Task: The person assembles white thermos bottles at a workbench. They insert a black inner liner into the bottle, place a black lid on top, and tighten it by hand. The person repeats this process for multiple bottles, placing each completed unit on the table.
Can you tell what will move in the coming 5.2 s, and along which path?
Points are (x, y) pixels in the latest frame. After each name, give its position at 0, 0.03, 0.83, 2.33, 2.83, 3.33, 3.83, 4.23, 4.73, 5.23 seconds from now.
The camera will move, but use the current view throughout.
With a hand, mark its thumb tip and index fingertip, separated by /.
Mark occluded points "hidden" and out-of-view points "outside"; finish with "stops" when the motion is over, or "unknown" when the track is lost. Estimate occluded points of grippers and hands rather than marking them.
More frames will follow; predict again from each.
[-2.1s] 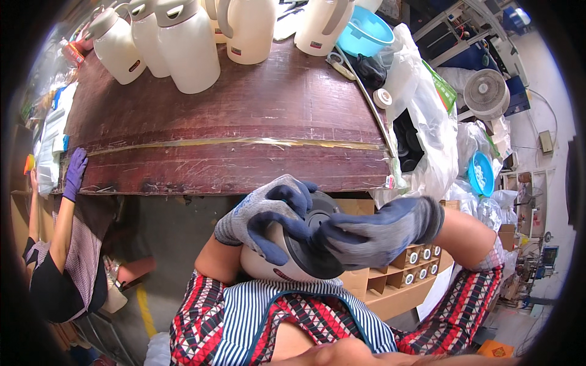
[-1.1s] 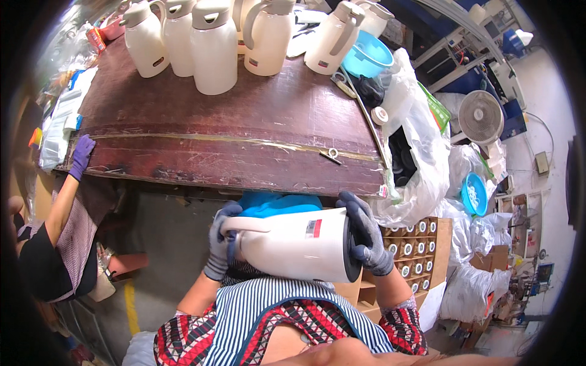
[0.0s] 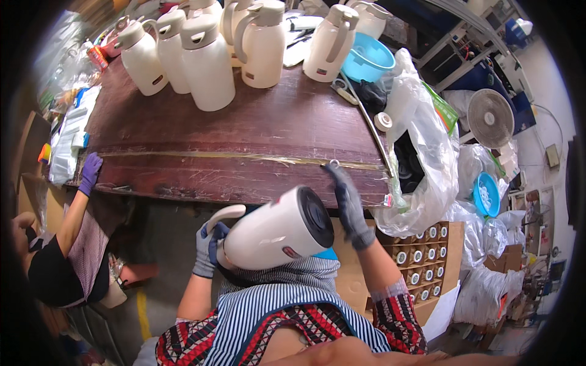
white thermos with black base: (273, 233) (272, 230) (276, 243) (48, 203) stops
white thermos jug shell: (208, 66) (208, 66) (208, 66) (208, 66) (208, 66) (280, 225) (282, 255) (282, 255) (272, 229) (285, 246)
small metal T-shaped key tool: (330, 167) (330, 167) (309, 260) (345, 151) stops
silvery glass inner liner: hidden hidden hidden hidden hidden hidden (444, 243) (397, 211) (375, 231) (355, 250)
left hand: (223, 224)/(228, 224) (222, 223)/(226, 226) (228, 219)/(234, 221) (125, 74)/(125, 58) (157, 74)/(150, 53) (225, 213)/(220, 189) (418, 258)/(444, 201) (385, 251)/(379, 176) (235, 201)/(229, 182) (237, 218)/(239, 199)
right hand: (336, 188)/(331, 165) (332, 189)/(333, 165) (322, 248)/(308, 242) (344, 160)/(353, 146) (377, 251)/(390, 241) (384, 254)/(389, 247) (457, 248)/(469, 217) (401, 240)/(419, 213) (380, 254)/(387, 241) (372, 259)/(374, 234)

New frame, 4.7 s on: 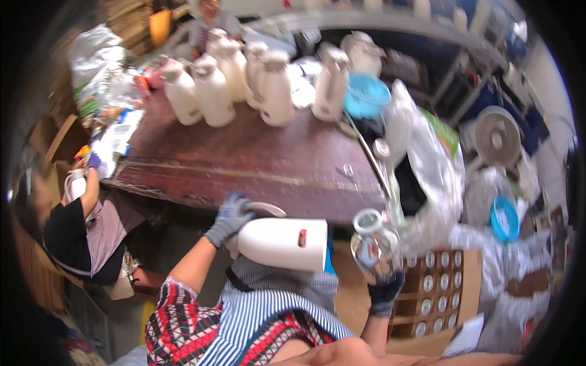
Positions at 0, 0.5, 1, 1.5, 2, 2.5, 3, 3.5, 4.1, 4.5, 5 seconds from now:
white thermos jug shell: (279, 243) (287, 255) (298, 261) (299, 261) (300, 262) (300, 265) (296, 270) (295, 271) (292, 272) stops
silvery glass inner liner: (375, 249) (356, 268) hidden hidden hidden hidden hidden hidden hidden hidden hidden
left hand: (249, 215)/(246, 200) (247, 224)/(251, 208) (261, 231)/(264, 216) (266, 231)/(268, 216) (267, 232)/(269, 217) (271, 234)/(274, 219) (267, 238)/(272, 225) (265, 240)/(269, 226) (256, 239)/(259, 224) (252, 237)/(252, 230) (252, 240)/(252, 232)
right hand: (380, 271)/(388, 259) (371, 274)/(378, 255) (333, 278)/(344, 248) (325, 282)/(337, 254) (332, 282)/(336, 264) (331, 288)/(333, 272) (326, 299)/(328, 280) (324, 295)/(323, 279) (325, 295)/(333, 275) (321, 290)/(324, 276) (315, 298)/(323, 272)

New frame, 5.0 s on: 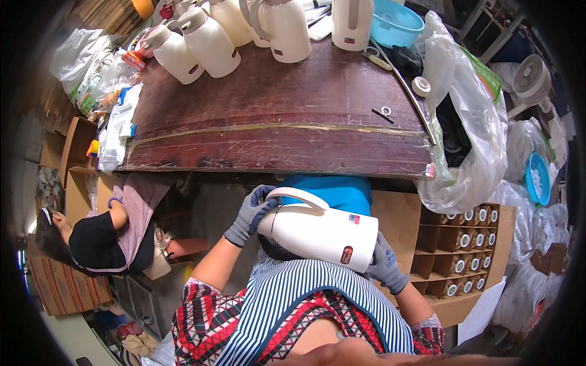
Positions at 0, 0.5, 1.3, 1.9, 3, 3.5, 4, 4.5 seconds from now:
white thermos jug shell: (322, 234) (323, 235) (320, 236) (320, 236) (310, 232) (318, 236) (222, 202) (193, 182)
silvery glass inner liner: hidden hidden hidden hidden (335, 250) (317, 248) (197, 192) hidden
left hand: (279, 201)/(278, 191) (280, 201)/(279, 191) (278, 200)/(277, 191) (278, 199)/(277, 189) (270, 186)/(286, 181) (288, 194)/(301, 193) (245, 176)/(253, 177) (267, 154)/(272, 159)
right hand: (352, 264)/(360, 233) (355, 264)/(363, 230) (345, 267)/(354, 228) (345, 264)/(352, 227) (356, 260)/(340, 220) (329, 265)/(329, 217) (437, 127)/(440, 118) (445, 172)/(451, 170)

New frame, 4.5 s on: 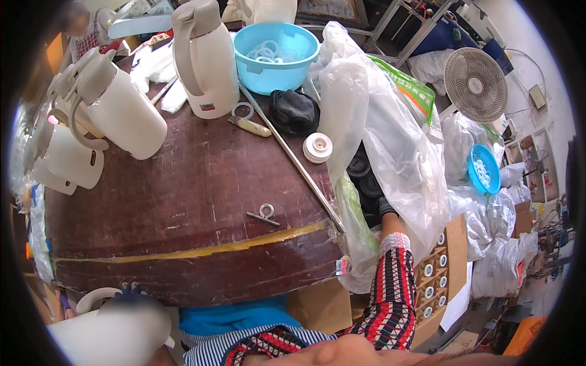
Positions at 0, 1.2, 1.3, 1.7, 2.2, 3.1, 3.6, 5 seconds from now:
white thermos jug shell: (105, 334) (260, 343) (265, 344) (260, 348) (263, 345) (215, 301) (210, 316) (223, 303)
silvery glass inner liner: hidden (272, 355) (280, 355) (278, 357) (283, 352) (230, 295) hidden outside
round black base cap: hidden (206, 279) (213, 278) (215, 273) (208, 275) (235, 233) (202, 364) (233, 275)
left hand: (153, 281)/(162, 283) (217, 299)/(221, 293) (222, 302)/(222, 294) (208, 304)/(214, 295) (208, 305)/(214, 292) (169, 299)/(171, 291) (156, 297)/(161, 295) (174, 284)/(185, 275)
right hand: (370, 207)/(376, 201) (218, 306)/(197, 292) (218, 306)/(203, 277) (223, 296)/(212, 272) (221, 297)/(214, 262) (226, 255)/(225, 222) outside/(168, 359) outside

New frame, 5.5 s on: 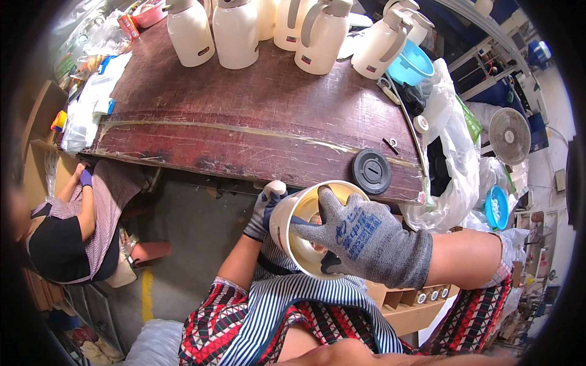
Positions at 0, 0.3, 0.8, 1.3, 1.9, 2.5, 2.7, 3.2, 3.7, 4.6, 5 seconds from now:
white thermos jug shell: (298, 227) (298, 225) (295, 227) (325, 241) (325, 248) (337, 250) (339, 253) stops
left hand: (267, 186)/(284, 186) (274, 188)/(289, 188) (278, 187)/(293, 190) (267, 210)/(276, 197) (294, 203)/(289, 186) (317, 216)/(309, 187) (333, 222)/(327, 190) (333, 227)/(328, 192) (332, 233)/(326, 194) (326, 230)/(321, 188) (336, 245)/(331, 193)
right hand: (329, 256)/(299, 224) (335, 255)/(306, 229) (330, 259)/(297, 228) (363, 267)/(361, 226) (350, 261)/(347, 239) (352, 267)/(354, 245) (358, 261)/(353, 243) (353, 259)/(346, 239) (353, 268)/(357, 239) (350, 270)/(352, 242) (344, 277)/(349, 247)

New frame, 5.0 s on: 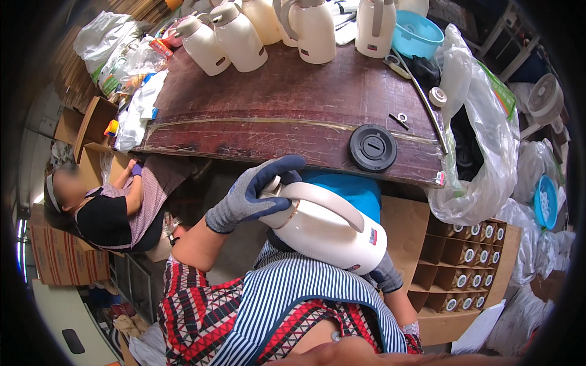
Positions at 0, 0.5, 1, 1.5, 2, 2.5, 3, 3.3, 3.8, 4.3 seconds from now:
white thermos jug shell: (327, 231) (329, 232) (325, 226) (333, 219) (330, 220) (340, 224) (325, 214) (334, 200) (357, 214) (351, 225)
left hand: (289, 207)/(298, 162) (287, 205)/(300, 157) (284, 194)/(293, 154) (277, 165)/(285, 153) (283, 169)/(289, 145) (281, 184)/(290, 167) (278, 189)/(291, 184) (276, 173)/(285, 165) (295, 243)/(311, 178) (304, 198)/(299, 176)
right hand: (347, 262)/(353, 229) (352, 259)/(356, 228) (348, 259)/(357, 229) (371, 254)/(385, 222) (360, 254)/(366, 230) (381, 240)/(393, 218) (354, 249)/(364, 206) (377, 217)/(392, 198) (410, 233)/(416, 217) (401, 243)/(405, 235)

